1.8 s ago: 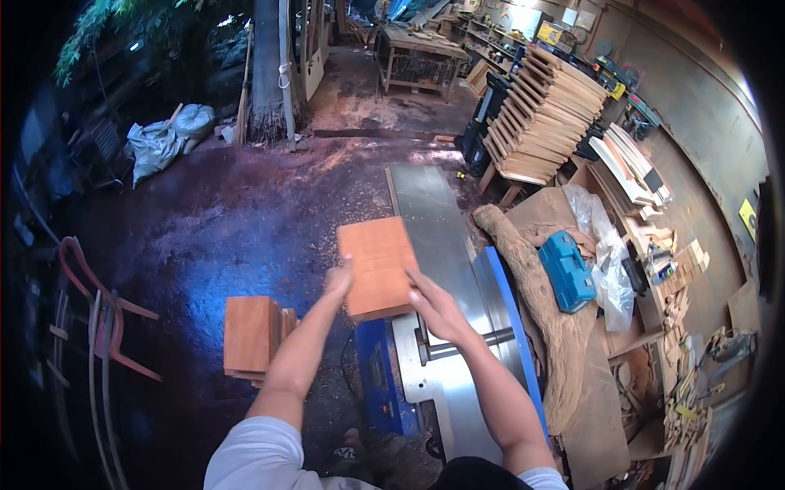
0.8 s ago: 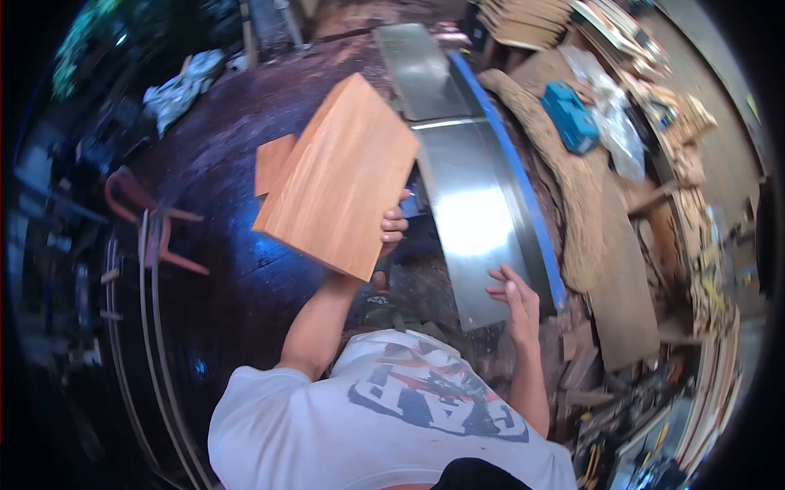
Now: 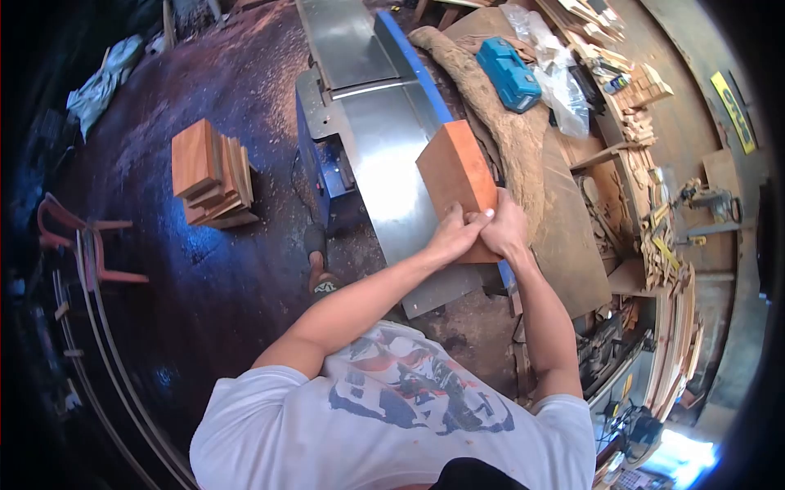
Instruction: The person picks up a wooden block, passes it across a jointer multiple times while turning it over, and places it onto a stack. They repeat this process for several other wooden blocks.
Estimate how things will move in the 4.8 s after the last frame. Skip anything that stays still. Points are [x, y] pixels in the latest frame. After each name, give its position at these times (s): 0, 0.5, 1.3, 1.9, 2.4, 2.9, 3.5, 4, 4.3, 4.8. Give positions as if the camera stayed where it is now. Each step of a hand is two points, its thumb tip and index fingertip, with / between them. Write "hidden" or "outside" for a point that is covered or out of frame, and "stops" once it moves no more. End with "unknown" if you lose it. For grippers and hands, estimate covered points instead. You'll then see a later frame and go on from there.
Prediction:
thick reddish wooden block: [461, 184] [444, 133] [417, 83] [398, 52] [385, 28] [374, 9] [454, 167] [430, 116] [422, 92] [413, 79]
left hand: [487, 212]/[457, 207] [463, 155]/[455, 159] [425, 93]/[428, 102] [406, 55]/[409, 70] [390, 25]/[391, 38] [380, 8]/[379, 22] [478, 198]/[449, 177] [454, 135]/[428, 122] [441, 108]/[428, 96] [430, 91]/[406, 83]
right hand: [474, 213]/[496, 194] [458, 160]/[474, 149] [425, 99]/[445, 90] [408, 62]/[425, 56] [388, 33]/[405, 28] [377, 16]/[395, 10] [467, 199]/[488, 174] [446, 145]/[448, 108] [436, 117]/[434, 85] [429, 99]/[425, 70]

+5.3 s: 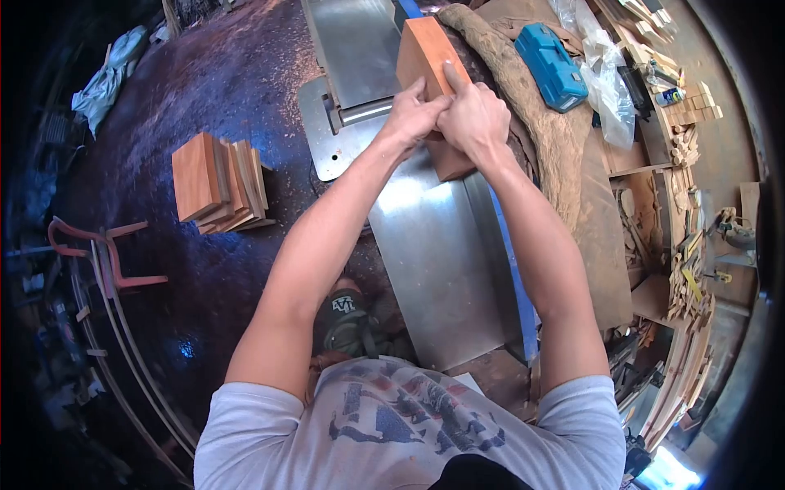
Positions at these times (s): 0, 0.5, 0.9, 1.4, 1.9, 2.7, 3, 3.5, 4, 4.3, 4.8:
thick reddish wooden block: [435, 83] [421, 55] [413, 35] [400, 18] [391, 11] [491, 278] [491, 254] [484, 227] [468, 176] [455, 147] [445, 120]
left hand: [455, 96]/[439, 82] [431, 55]/[419, 48] [418, 32]/[414, 31] [406, 11]/[404, 13] [360, 1]/[353, 0] [433, 318]/[427, 281] [520, 290]/[482, 253] [518, 276]/[475, 228] [501, 222]/[456, 183] [492, 187]/[447, 153] [477, 152]/[435, 123]
right hand: [450, 108]/[449, 67] [428, 74]/[431, 33] [416, 53]/[420, 15] [402, 24]/outside [392, 4]/outside [520, 306]/[546, 255] [509, 287]/[527, 247] [499, 291]/[523, 232] [494, 236]/[504, 178] [483, 198]/[493, 140] [472, 165]/[480, 111]

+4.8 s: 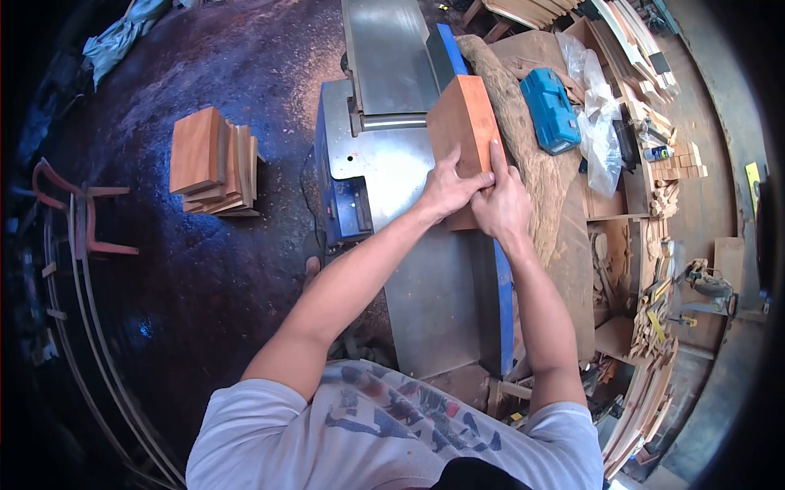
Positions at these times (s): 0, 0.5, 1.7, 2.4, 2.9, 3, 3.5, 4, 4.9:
thick reddish wooden block: [465, 145] [462, 122] [448, 72] [441, 51] [430, 32] [435, 43] [470, 259] [486, 275] [470, 162]
left hand: [489, 177]/[452, 146] [487, 149]/[450, 124] [464, 72]/[442, 64] [453, 43]/[440, 44] [425, 33]/[406, 25] [384, 62]/[374, 54] [422, 319]/[435, 285] [509, 310]/[472, 268] [498, 206]/[459, 158]
right hand: [483, 188]/[498, 143] [478, 160]/[491, 121] [456, 86]/[469, 56] [446, 54]/[455, 33] [437, 39]/[459, 17] [448, 46]/[467, 25] [523, 308]/[507, 268] [493, 321]/[524, 288] [488, 208]/[500, 166]

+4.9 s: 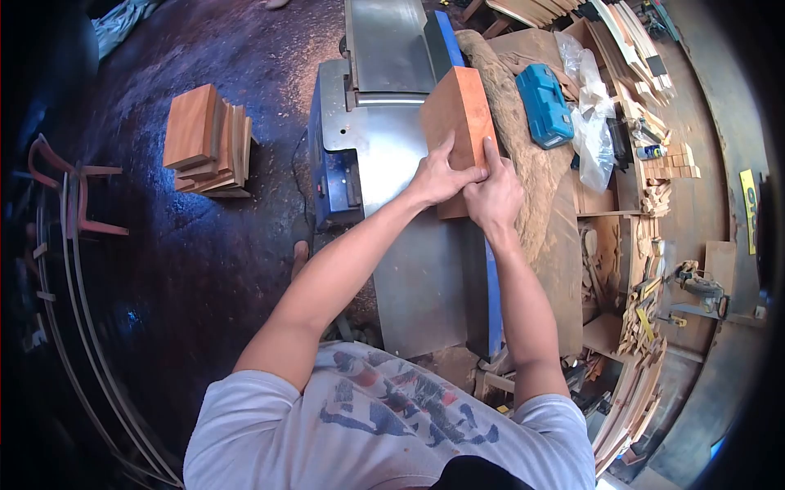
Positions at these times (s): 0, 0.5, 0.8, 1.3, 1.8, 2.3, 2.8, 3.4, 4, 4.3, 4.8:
thick reddish wooden block: [460, 135] [458, 124] [455, 116] [450, 89] [446, 68] [440, 48] [434, 27] [400, 11] [178, 209] [197, 246] [125, 197]
left hand: [487, 176]/[450, 133] [484, 163]/[444, 123] [482, 153]/[443, 117] [469, 114]/[447, 90] [467, 86]/[439, 70] [458, 57]/[427, 43] [448, 31]/[429, 25] [265, 54]/[275, 54] [122, 270]/[154, 249] [176, 270]/[181, 250] [118, 217]/[119, 213]
right hand: [478, 180]/[489, 140] [476, 164]/[487, 129] [474, 155]/[486, 120] [464, 120]/[475, 88] [458, 88]/[466, 63] [451, 60]/[458, 39] [444, 36]/[449, 17] [412, 5]/outside [270, 216]/[252, 200] [229, 271]/[243, 230] [159, 199]/[167, 182]

